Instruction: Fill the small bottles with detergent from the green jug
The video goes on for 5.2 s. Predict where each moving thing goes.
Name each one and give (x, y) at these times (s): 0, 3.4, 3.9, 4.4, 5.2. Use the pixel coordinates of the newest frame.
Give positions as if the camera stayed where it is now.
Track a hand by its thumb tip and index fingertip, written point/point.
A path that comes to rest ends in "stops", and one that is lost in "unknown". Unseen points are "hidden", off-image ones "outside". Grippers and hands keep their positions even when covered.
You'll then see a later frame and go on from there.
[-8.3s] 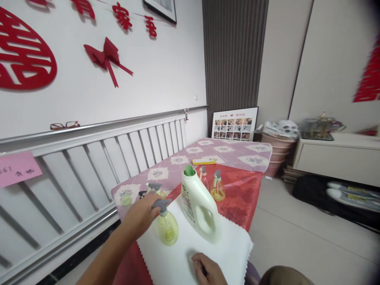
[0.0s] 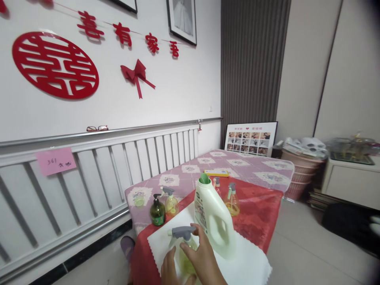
gray trigger spray head: (184, 233) (153, 241) stops
pale green detergent jug: (212, 216) (212, 216) (212, 216) (212, 217) (242, 242)

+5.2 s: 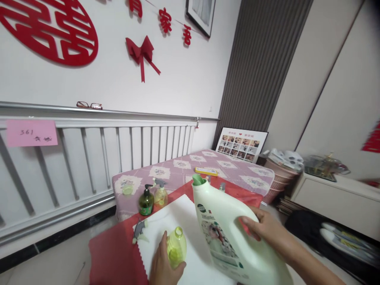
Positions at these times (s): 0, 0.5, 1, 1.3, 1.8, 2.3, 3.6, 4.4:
pale green detergent jug: (233, 239) (245, 251) (243, 254) (241, 251) (241, 248) (243, 245) (243, 242) (244, 241)
right hand: (237, 215)/(238, 221) (237, 227)/(241, 235) (224, 233)/(233, 234) (221, 228)/(233, 231) (219, 227)/(232, 226) (217, 223)/(229, 223) (215, 221)/(228, 220) (216, 220)/(228, 218)

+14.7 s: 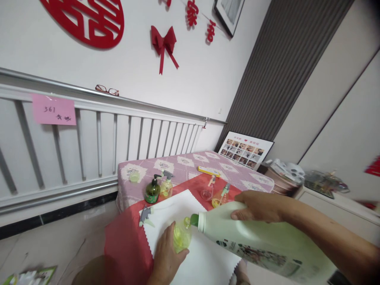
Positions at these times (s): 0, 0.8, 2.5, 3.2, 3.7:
pale green detergent jug: (259, 238) (248, 234) (206, 207) stops
left hand: (182, 250)/(172, 222) (181, 249)/(170, 223) (176, 237)/(166, 220) (150, 211)/(147, 205) (149, 212)/(147, 214)
right hand: (233, 215)/(243, 214) (237, 207)/(243, 215) (213, 218)/(214, 217) stops

